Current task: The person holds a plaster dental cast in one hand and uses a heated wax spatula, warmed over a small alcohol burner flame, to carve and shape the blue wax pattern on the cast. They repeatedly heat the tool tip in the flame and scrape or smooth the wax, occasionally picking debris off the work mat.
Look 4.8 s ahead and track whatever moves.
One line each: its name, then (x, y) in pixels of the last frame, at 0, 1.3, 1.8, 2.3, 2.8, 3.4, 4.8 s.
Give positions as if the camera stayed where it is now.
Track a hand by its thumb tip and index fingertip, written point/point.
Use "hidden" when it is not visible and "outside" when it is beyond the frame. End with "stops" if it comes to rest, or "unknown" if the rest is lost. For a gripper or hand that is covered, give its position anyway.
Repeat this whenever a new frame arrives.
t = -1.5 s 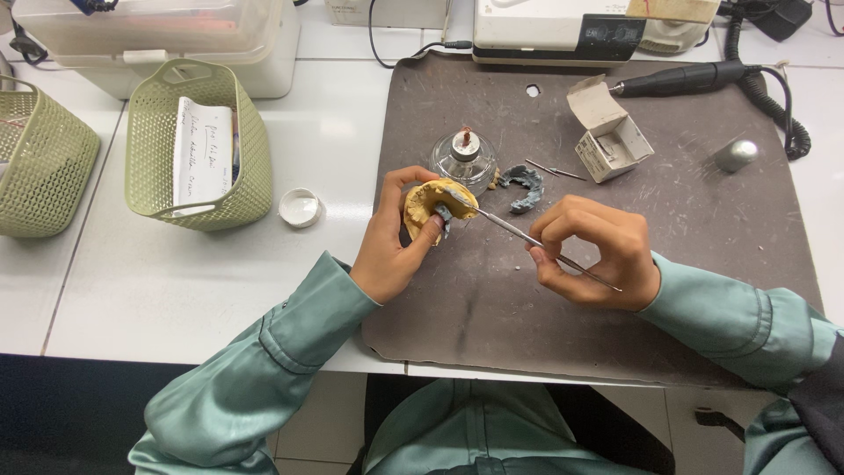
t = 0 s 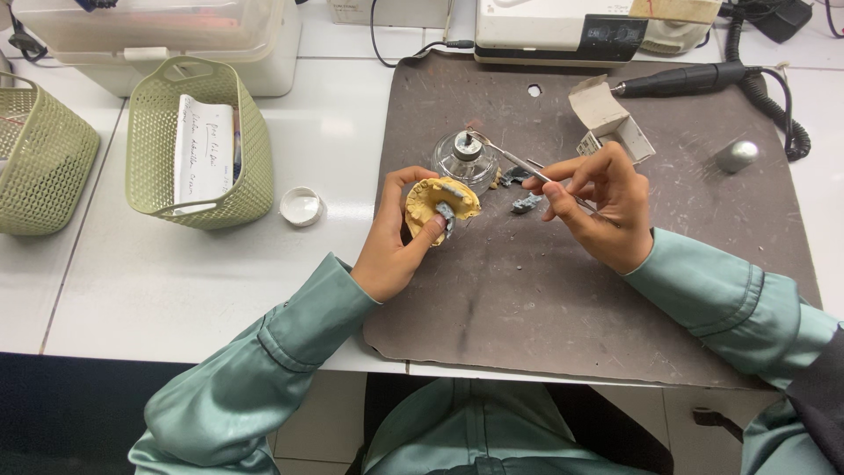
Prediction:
yellow plaster dental cast: (438, 205) (427, 204) (439, 209) (510, 252) (421, 182) (411, 189) (422, 201)
metal wax spatula: (541, 177) (543, 178) (544, 177) (550, 164) (556, 154) (538, 225) (522, 234)
small blue wax chunk: (446, 218) (497, 303) (497, 303) (496, 299) (461, 248) stops
left hand: (440, 219)/(431, 179) (435, 214)/(422, 181) (469, 265)/(429, 185) (519, 313)/(493, 221) (460, 228)/(403, 167) (439, 239)/(395, 173) (449, 257)/(407, 178)
right hand: (553, 185)/(574, 178) (550, 188)/(574, 180) (551, 190)/(574, 180) (569, 167)/(586, 161) (579, 157)/(592, 156) (557, 224)/(573, 220) (534, 242)/(520, 228)

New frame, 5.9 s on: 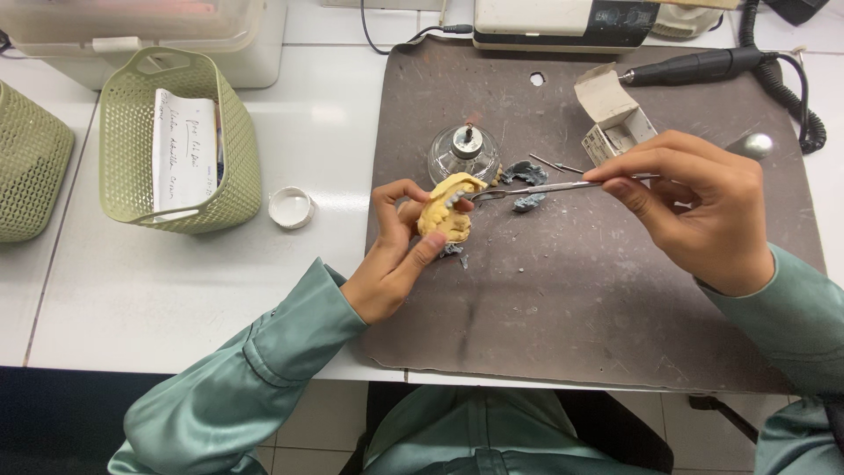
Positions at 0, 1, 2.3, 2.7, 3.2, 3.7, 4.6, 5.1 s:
metal wax spatula: (561, 186) (563, 207) (561, 216) (561, 217) (565, 210) (565, 209) (563, 208) (584, 178)
left hand: (438, 236)/(426, 198) (467, 263)/(432, 206) stops
right hand: (605, 184)/(597, 170) (592, 211)/(588, 194) (589, 221)/(581, 208) (593, 221)/(580, 212) (594, 215)/(585, 206) (597, 214)/(583, 204) (599, 215)/(586, 205) (604, 180)/(603, 163)

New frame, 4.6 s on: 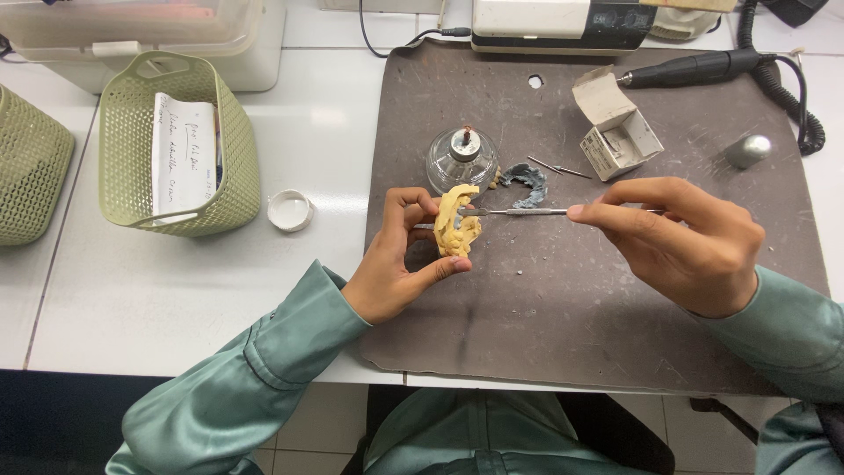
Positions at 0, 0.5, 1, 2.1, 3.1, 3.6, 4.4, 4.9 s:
yellow plaster dental cast: (455, 222) (454, 220) (437, 205) (439, 221) (423, 203) (424, 201) (421, 196) (441, 207)
metal wax spatula: (561, 211) (581, 181) (545, 160) (548, 156) (537, 216) (529, 229) (553, 179) (554, 187)
horseshoe-shaped blue wax piece: (527, 186) (527, 186) (527, 186) (527, 186) (527, 186) (539, 198) (546, 191) (546, 191)
left hand: (464, 266)/(432, 208) (464, 266)/(431, 210) (458, 250)/(417, 173) (442, 241)/(437, 189) (430, 225)/(415, 173) (433, 226)/(413, 171) (434, 225)/(408, 167) (458, 256)/(429, 177)
right hand: (596, 218)/(584, 208) (602, 182)/(600, 166) (563, 169)/(561, 151) (561, 166)/(562, 147) (558, 224)/(534, 210) (545, 241)/(526, 226) (566, 191)/(559, 173) (578, 192)/(574, 177)

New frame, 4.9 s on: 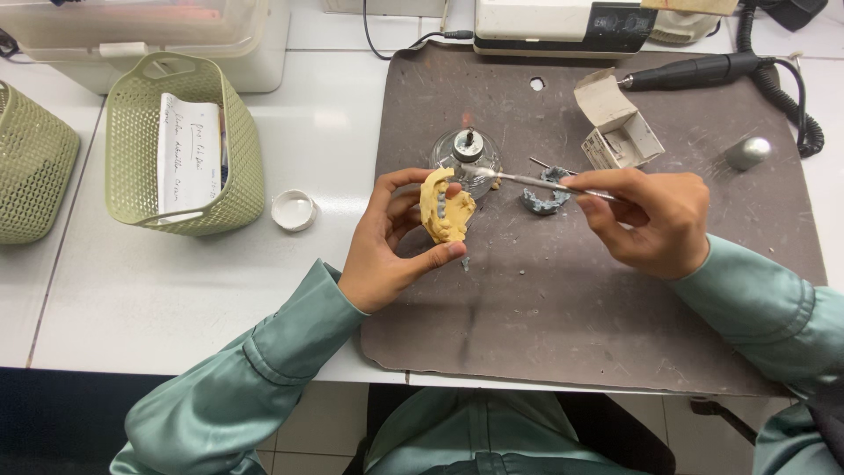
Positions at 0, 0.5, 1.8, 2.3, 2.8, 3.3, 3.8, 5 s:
metal wax spatula: (557, 187) (543, 209) (549, 210) (550, 218) (552, 222) (553, 221) (549, 222) (549, 162)
left hand: (461, 256)/(433, 178) (462, 261)/(443, 181) (463, 260)/(441, 182) (463, 262)/(441, 184) (464, 262)/(442, 183) (463, 262)/(441, 183) (464, 261)/(440, 182) (441, 233)/(434, 172)
right hand: (580, 193)/(576, 178) (569, 215)/(561, 204) (568, 218)/(557, 203) (575, 223)/(560, 206) (579, 227)/(559, 212) (580, 225)/(561, 208) (575, 224)/(558, 207) (571, 175)/(567, 154)

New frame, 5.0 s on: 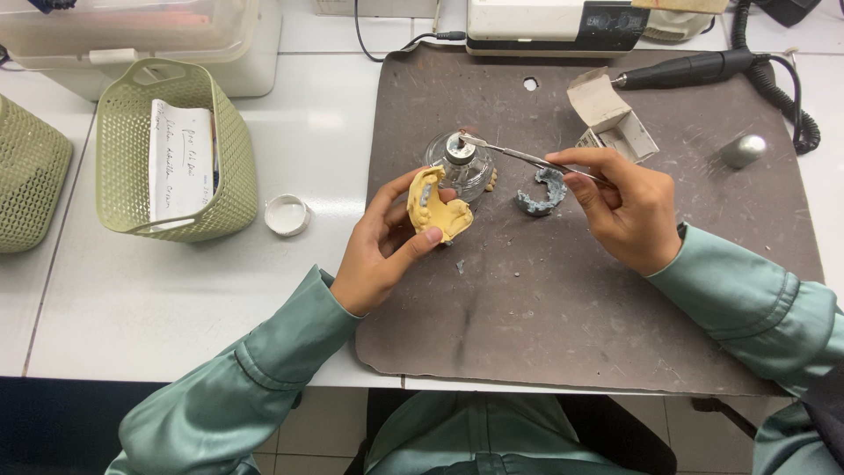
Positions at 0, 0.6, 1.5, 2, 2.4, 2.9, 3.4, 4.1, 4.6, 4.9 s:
yellow plaster dental cast: (435, 206) (408, 215) (401, 197) (376, 181) (383, 191) (380, 196) (385, 200) (393, 206) stops
metal wax spatula: (543, 162) (542, 160) (540, 160) (525, 226) (519, 241) (518, 236) (518, 236) (511, 246) stops
left hand: (435, 236)/(428, 174) (368, 190)/(434, 185) (388, 228)/(392, 157) (333, 187)/(395, 161) (326, 184)/(410, 176) (309, 190)/(409, 197) (315, 193)/(414, 202) (328, 193)/(421, 206) stops
right hand: (566, 175)/(561, 154) (563, 175)/(558, 152) (561, 175)/(557, 152) (539, 237)/(520, 223) (535, 254)/(512, 236) (533, 250)/(516, 227) (531, 251)/(516, 229) (518, 259)/(505, 240) (514, 258)/(501, 231) (520, 258)/(506, 230)

